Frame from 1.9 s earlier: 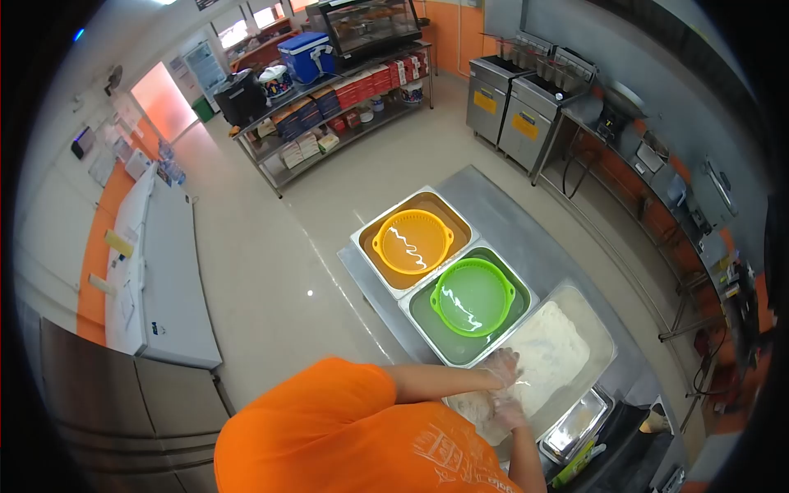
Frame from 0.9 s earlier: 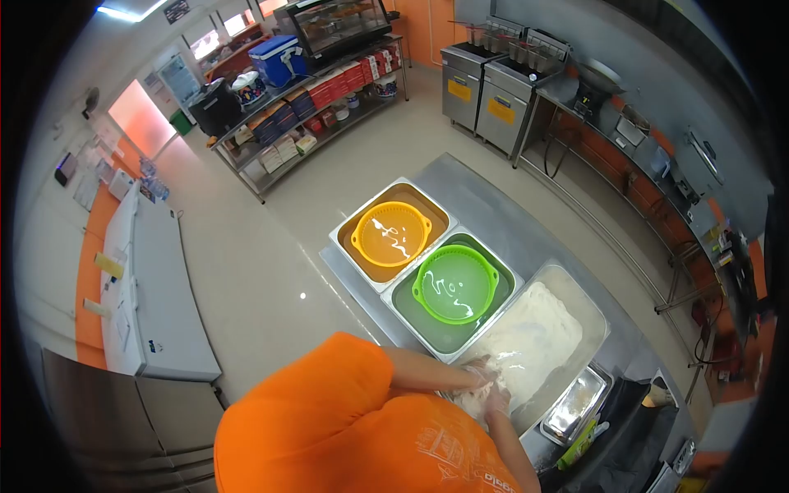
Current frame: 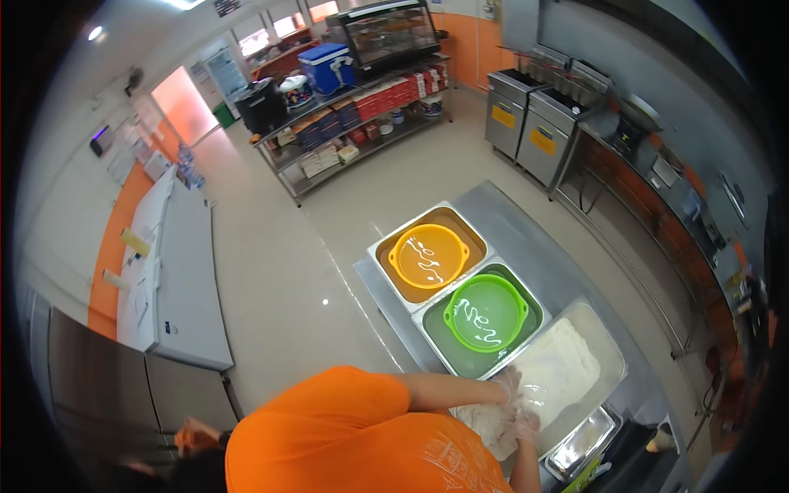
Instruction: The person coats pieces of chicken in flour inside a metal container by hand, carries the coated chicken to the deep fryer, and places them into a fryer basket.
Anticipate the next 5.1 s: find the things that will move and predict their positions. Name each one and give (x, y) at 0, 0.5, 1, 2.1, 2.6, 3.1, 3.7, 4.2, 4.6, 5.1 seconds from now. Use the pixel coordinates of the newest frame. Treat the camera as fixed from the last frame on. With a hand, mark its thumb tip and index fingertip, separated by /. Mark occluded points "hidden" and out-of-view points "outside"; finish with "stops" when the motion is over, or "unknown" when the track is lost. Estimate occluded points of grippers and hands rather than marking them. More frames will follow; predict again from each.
flour-coated chicken pieces: (498, 425) (493, 425) (499, 416) (494, 427) (483, 419) (518, 405) (494, 416) (492, 418) (496, 421) (521, 386)
left hand: (518, 392)/(515, 380) (506, 415)/(501, 403) (506, 397)/(494, 391) (515, 402)/(506, 383) (510, 399)/(489, 398) (519, 398)/(508, 383) (530, 389)/(524, 374) (509, 407)/(503, 401) (520, 404)/(505, 394) (509, 409)/(504, 396)
right hand: (514, 414)/(516, 415) (503, 416)/(491, 417) (511, 407)/(500, 410) (517, 425)/(516, 429) (505, 403)/(494, 405) (526, 410)/(529, 420) (510, 408)/(512, 406) (495, 426)/(502, 419) (515, 409)/(514, 418) (530, 374)/(536, 372)

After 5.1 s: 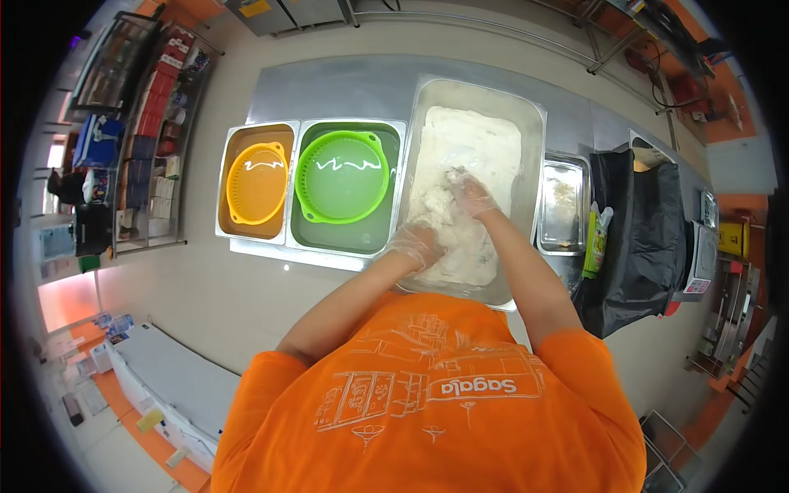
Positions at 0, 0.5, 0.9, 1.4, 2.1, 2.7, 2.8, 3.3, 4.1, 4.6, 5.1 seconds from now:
flour-coated chicken pieces: (441, 207) (455, 246) (445, 260) (451, 246) (445, 250) (439, 265) (438, 264) (464, 229) (452, 249) (446, 254) (459, 236)
left hand: (444, 244)/(430, 234) (447, 209)/(428, 206) (456, 235)/(440, 241) (451, 227)/(439, 230) (446, 223)/(429, 210) (452, 225)/(433, 235) (450, 224)/(436, 235) (460, 228)/(440, 209) (457, 211)/(440, 210) (441, 238)/(432, 235) (447, 219)/(432, 212)
right hand: (444, 186)/(450, 178) (475, 220)/(474, 225) (449, 251)/(454, 244) (457, 233)/(460, 232) (450, 231)/(452, 224) (444, 251)/(447, 244) (443, 239)/(442, 244) (475, 231)/(495, 236) (460, 222)/(461, 220) (457, 229)/(457, 246) (472, 213)/(487, 223)

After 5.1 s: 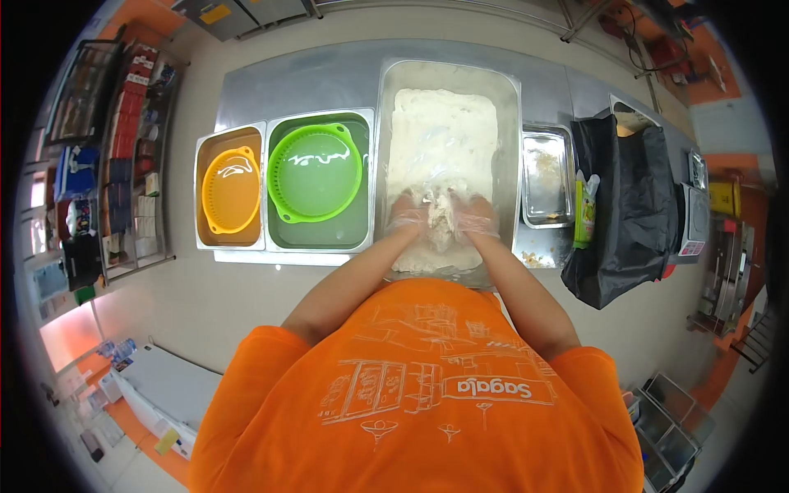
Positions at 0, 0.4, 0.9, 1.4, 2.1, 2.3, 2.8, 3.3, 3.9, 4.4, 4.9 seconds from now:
flour-coated chicken pieces: (441, 219) (446, 227) (448, 238) (430, 253) (431, 241) (437, 241) (432, 245) (440, 218) (427, 240) (435, 243) (429, 238)
left hand: (427, 203)/(411, 197) (423, 227)/(407, 212) (419, 211)/(401, 204) (413, 242)/(408, 242) (425, 232)/(406, 239) (425, 242)/(402, 243) (422, 221)/(408, 233) (433, 233)/(417, 234) (421, 173)/(411, 172) (424, 218)/(419, 222) (428, 202)/(419, 209)
right hand: (451, 194)/(469, 203) (455, 174)/(467, 175) (463, 202)/(462, 207) (431, 238)/(432, 235) (452, 221)/(468, 211) (459, 223)/(469, 222) (434, 215)/(439, 224) (450, 222)/(470, 216) (415, 215)/(410, 206) (434, 223)/(442, 221) (430, 216)/(444, 215)

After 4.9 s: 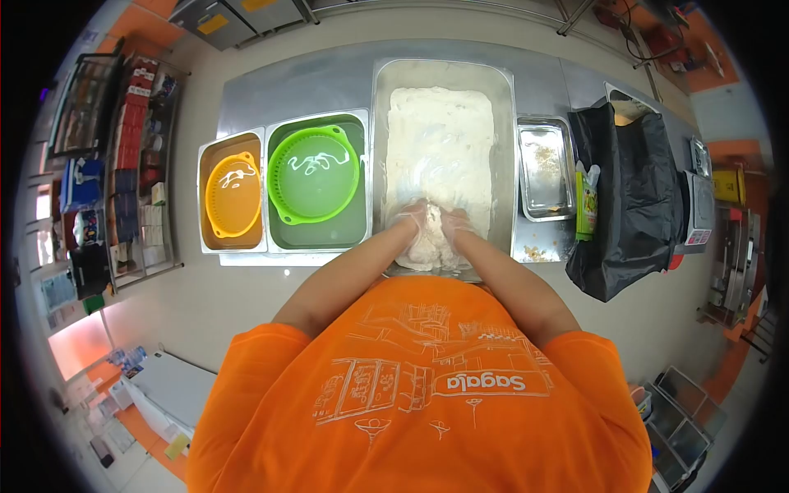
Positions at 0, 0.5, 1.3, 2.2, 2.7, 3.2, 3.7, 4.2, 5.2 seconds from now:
left hand: (427, 199)/(419, 207) (428, 218)/(402, 213) (433, 213)/(427, 225) (426, 190)/(410, 190) (426, 219)/(399, 216) (421, 209)/(431, 217) (427, 220)/(411, 210) (418, 215)/(406, 230) (428, 218)/(413, 216)
right hand: (429, 213)/(444, 212) (463, 211)/(476, 220) (428, 223)/(436, 224) (430, 213)/(434, 209) (445, 234)/(449, 228) (431, 201)/(433, 214) (459, 215)/(471, 223) (428, 240)/(423, 220) (415, 184)/(416, 165)

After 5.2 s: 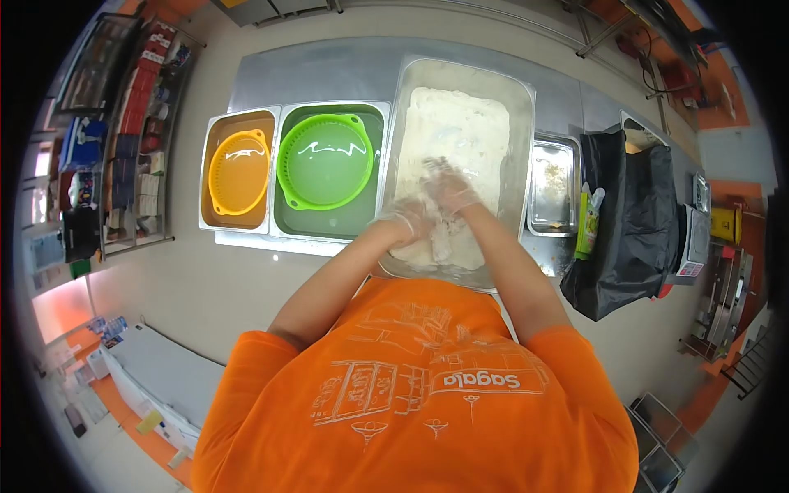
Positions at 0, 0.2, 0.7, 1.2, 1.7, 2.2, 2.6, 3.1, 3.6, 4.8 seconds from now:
flour-coated chicken pieces: (439, 232) (437, 242) (447, 238) (433, 229) (447, 225) (444, 236) (434, 241) (452, 229) (432, 206) (436, 240)
left hand: (437, 219)/(422, 216) (430, 164)/(420, 163) (439, 216)/(425, 212) (428, 210)/(415, 211) (428, 216)/(414, 203) (435, 199)/(415, 196) (430, 215)/(405, 223) (444, 213)/(420, 213) (429, 244)/(413, 242) (430, 217)/(421, 222)
right hand: (425, 184)/(428, 165) (405, 225)/(405, 218) (460, 226)/(464, 216) (439, 212)/(435, 218) (476, 204)/(477, 201) (464, 214)/(460, 204) (451, 244)/(439, 222) (471, 225)/(473, 214) (439, 177)/(447, 167) (442, 221)/(436, 221)

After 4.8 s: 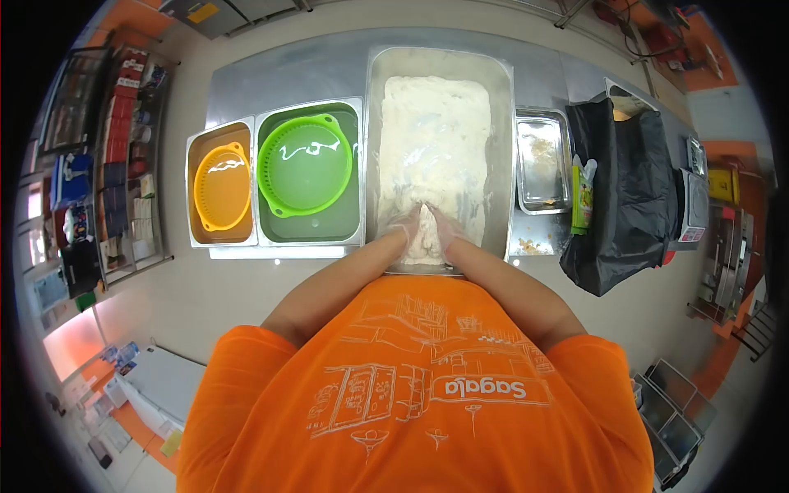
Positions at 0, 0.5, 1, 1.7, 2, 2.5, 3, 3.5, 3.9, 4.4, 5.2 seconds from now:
flour-coated chicken pieces: (427, 230) (440, 219) (426, 206) (420, 222) (426, 218) (435, 202) (435, 220) (421, 228) (439, 217) (419, 200) (434, 227)
left hand: (418, 208)/(409, 213) (421, 196)/(407, 189) (424, 196)/(405, 187) (415, 188)/(405, 210) (419, 183)/(421, 202) (419, 217)/(403, 200) (430, 194)/(409, 189) (418, 201)/(406, 221) (428, 192)/(425, 208) (420, 240)/(398, 228) (411, 209)/(410, 206)
right hand: (430, 210)/(425, 211) (445, 197)/(468, 197) (427, 203)/(426, 190) (428, 202)/(425, 206) (433, 200)/(442, 199) (449, 183)/(449, 166) (448, 184)/(460, 191) (416, 217)/(423, 216) (443, 216)/(444, 200) (424, 165)/(432, 159) (446, 221)/(451, 216)

